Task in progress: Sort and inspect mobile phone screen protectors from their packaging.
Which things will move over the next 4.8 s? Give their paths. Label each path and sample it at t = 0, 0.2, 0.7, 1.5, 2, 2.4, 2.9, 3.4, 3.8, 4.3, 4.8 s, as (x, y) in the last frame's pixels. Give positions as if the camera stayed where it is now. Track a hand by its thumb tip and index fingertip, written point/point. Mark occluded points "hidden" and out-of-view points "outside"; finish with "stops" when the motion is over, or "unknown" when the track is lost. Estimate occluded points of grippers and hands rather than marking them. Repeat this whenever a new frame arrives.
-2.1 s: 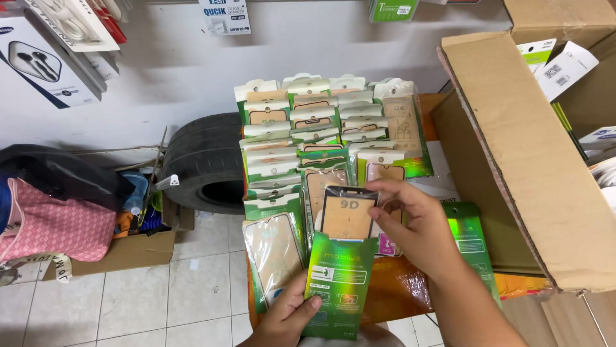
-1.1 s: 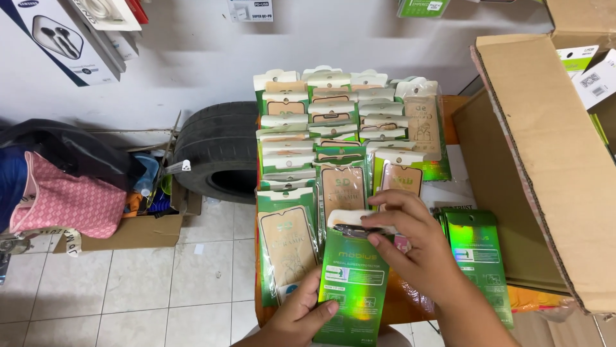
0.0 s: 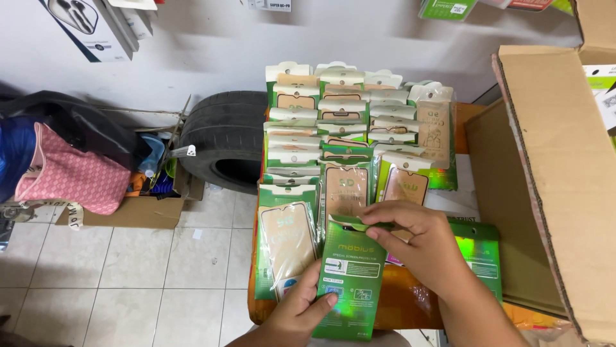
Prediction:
green holographic packaging sleeve: (348, 280) (358, 276) (370, 281) (347, 268) (485, 274) (513, 283) (487, 299) stops
9D screen protector with wipes: (289, 247) (289, 247) (289, 247) (289, 247) (289, 247) (289, 247) (300, 265) (296, 265) (303, 276) (337, 291) (351, 295)
green holographic packaging sleeve: (288, 197) (288, 197) (288, 197) (288, 197) (288, 197) (288, 197) (288, 197) (288, 197) (295, 227) (333, 249) (328, 251)
left hand: (336, 297)/(341, 257) (341, 299)/(345, 255) (348, 300)/(351, 258) (330, 282)/(328, 239) (440, 316)/(444, 252) (488, 331)/(462, 276) (335, 279)/(342, 259) (272, 278)/(264, 240) (274, 274)/(263, 239) (294, 239)/(309, 215) (310, 240)/(321, 206)
right hand: (372, 235)/(366, 219) (371, 237)/(368, 222) (377, 236)/(372, 225) (356, 278)/(381, 220) (419, 308)/(465, 253) (452, 313)/(482, 275) (370, 297)/(368, 267) (315, 279)/(321, 268) (323, 288)/(333, 287) (359, 307)/(365, 299) (371, 311)/(367, 302)

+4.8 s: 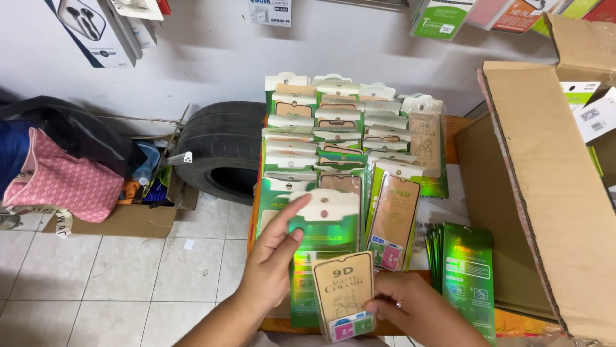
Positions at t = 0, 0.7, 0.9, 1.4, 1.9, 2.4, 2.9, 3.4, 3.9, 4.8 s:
9D screen protector with wipes: (346, 295) (374, 181) (360, 194) (365, 202) (346, 238) hidden hidden hidden hidden hidden
green holographic packaging sleeve: (322, 246) (336, 292) (333, 292) (341, 293) (340, 290) (340, 285) (339, 290) (337, 290) (333, 297) (432, 266)
left hand: (305, 236)/(316, 203) (323, 266)/(320, 218) (321, 265)/(318, 218) (329, 268)/(328, 220) (328, 264)/(327, 217) (327, 264)/(325, 216) (330, 266)/(320, 215) (333, 266)/(336, 223) (340, 266)/(338, 242) (400, 277)/(376, 195)
right hand: (365, 308)/(361, 300) (384, 208)/(382, 207) (371, 221)/(368, 216) (391, 198)/(407, 146) (375, 238)/(373, 226) (366, 253)/(355, 241) (372, 238)/(360, 231) (350, 261)/(352, 242) (349, 269)/(351, 249) (427, 282)/(447, 241)

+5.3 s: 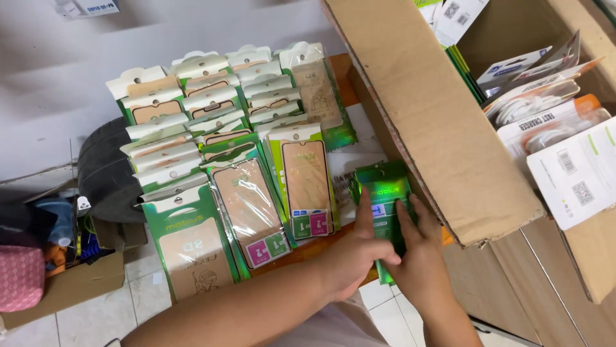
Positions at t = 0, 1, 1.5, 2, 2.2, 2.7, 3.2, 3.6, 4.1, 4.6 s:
green holographic packaging sleeve: (387, 217) (267, 265) stops
tan matte ceramic screen protector: (195, 262) (195, 262) (209, 278) (218, 284) (232, 285) (291, 248) (283, 154) (256, 173) (231, 187) (220, 222)
green holographic packaging sleeve: (190, 245) (190, 245) (190, 245) (187, 229) (181, 255) (190, 269) (235, 297) (224, 303) stops
left hand: (392, 254)/(367, 194) (182, 284)/(157, 253) (194, 285)/(184, 268) (197, 286)/(190, 272) (179, 286)/(163, 259) (178, 269)/(146, 215) (233, 283)/(217, 225) (225, 287)/(204, 230) stops
right hand: (383, 249)/(400, 204) (267, 304)/(253, 275) (257, 297)/(250, 282) (246, 291)/(242, 283) (261, 286)/(253, 280) (318, 262)/(315, 259) (298, 185)/(296, 181) (276, 196)/(276, 192) (259, 168)/(266, 90) (249, 200)/(231, 179)

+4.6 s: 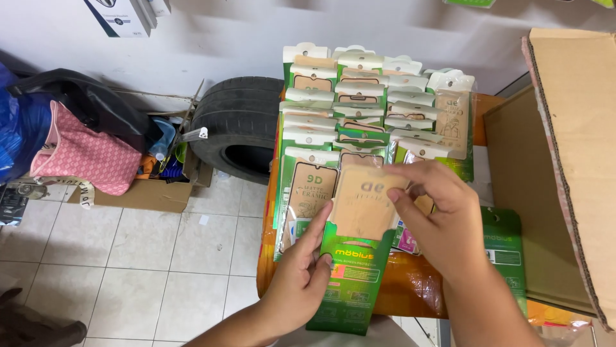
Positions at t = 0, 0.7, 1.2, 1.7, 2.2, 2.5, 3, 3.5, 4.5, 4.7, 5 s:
green holographic packaging sleeve: (349, 278) (351, 272) (358, 270) (354, 274) (357, 278) (358, 281) (363, 285) (431, 298) (500, 290) (505, 272) (505, 272)
left hand: (331, 261)/(331, 203) (332, 260)/(332, 202) (337, 259)/(340, 202) (354, 253)/(349, 202) (353, 243)/(349, 214) (352, 242)/(350, 217) (355, 244)/(358, 222) (387, 304)/(398, 274) (443, 327)/(450, 315) (377, 269)/(390, 256) (291, 224)/(282, 202)
right hand: (391, 194)/(389, 169) (379, 241)/(366, 231) (405, 214)/(392, 204) (383, 246)/(377, 231) (381, 245)/(375, 230) (381, 246)/(379, 232) (382, 250)/(383, 229) (470, 299)/(493, 279) (517, 320)/(541, 316) (529, 326)/(533, 313) (378, 286)/(372, 248)

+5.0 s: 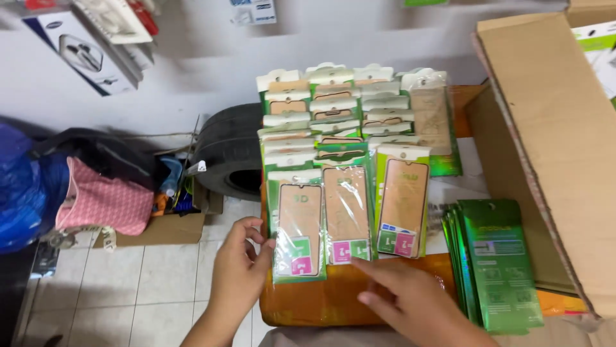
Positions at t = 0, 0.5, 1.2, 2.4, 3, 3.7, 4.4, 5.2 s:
9D screen protector with wipes: (298, 229) (298, 229) (342, 284) (388, 180) (370, 206) (342, 227) hidden hidden
green holographic packaging sleeve: (295, 217) (295, 217) (337, 273) (343, 280) (341, 284) (337, 283) stops
left hand: (273, 241)/(262, 220) (275, 258)/(263, 239) (318, 307)/(326, 279) (333, 328)/(368, 307) (331, 326)/(367, 311) (327, 321)/(366, 300) (328, 319)/(365, 299) (333, 322)/(365, 305)
right hand: (364, 293)/(356, 255) (327, 306)/(315, 258) (367, 265)/(388, 218) (423, 162)/(462, 154) (406, 189)/(415, 165) (374, 219)/(371, 205) (356, 260)/(356, 246) (347, 260)/(347, 237)

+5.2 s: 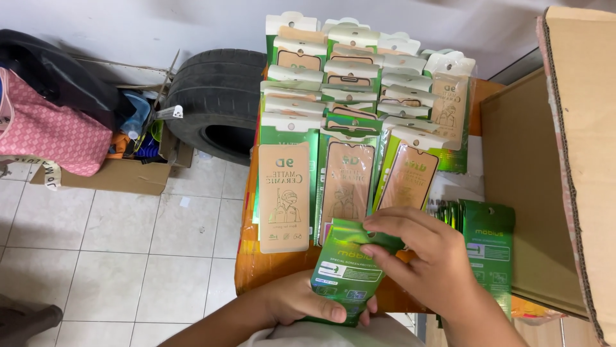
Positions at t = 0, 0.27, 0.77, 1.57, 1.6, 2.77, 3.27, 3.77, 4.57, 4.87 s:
green holographic packaging sleeve: (346, 272) (352, 271) (354, 273) (405, 254) (410, 251) (505, 269) stops
tan matte ceramic screen protector: (285, 198) (285, 198) (285, 198) (285, 198) (285, 198) (285, 198) (285, 198) (291, 205) (354, 277) (367, 266)
green holographic packaging sleeve: (290, 137) (290, 137) (290, 137) (290, 137) (290, 137) (290, 137) (290, 137) (291, 148) (368, 224) (364, 233)
left hand: (344, 315)/(373, 297) (350, 323)/(375, 303) (352, 330)/(374, 308) (405, 276)/(418, 259) (416, 272)/(427, 255) (389, 258)/(390, 209) (276, 225)/(260, 201) (279, 220)/(265, 206) (335, 281)/(365, 261) (349, 302)/(385, 271)
right hand: (366, 250)/(371, 226) (372, 248)/(375, 226) (373, 250)/(376, 229) (403, 294)/(456, 238) (407, 299)/(473, 239) (440, 286)/(461, 246) (326, 293)/(313, 236) (326, 291)/(311, 236) (364, 272)/(369, 233) (373, 269)/(388, 260)

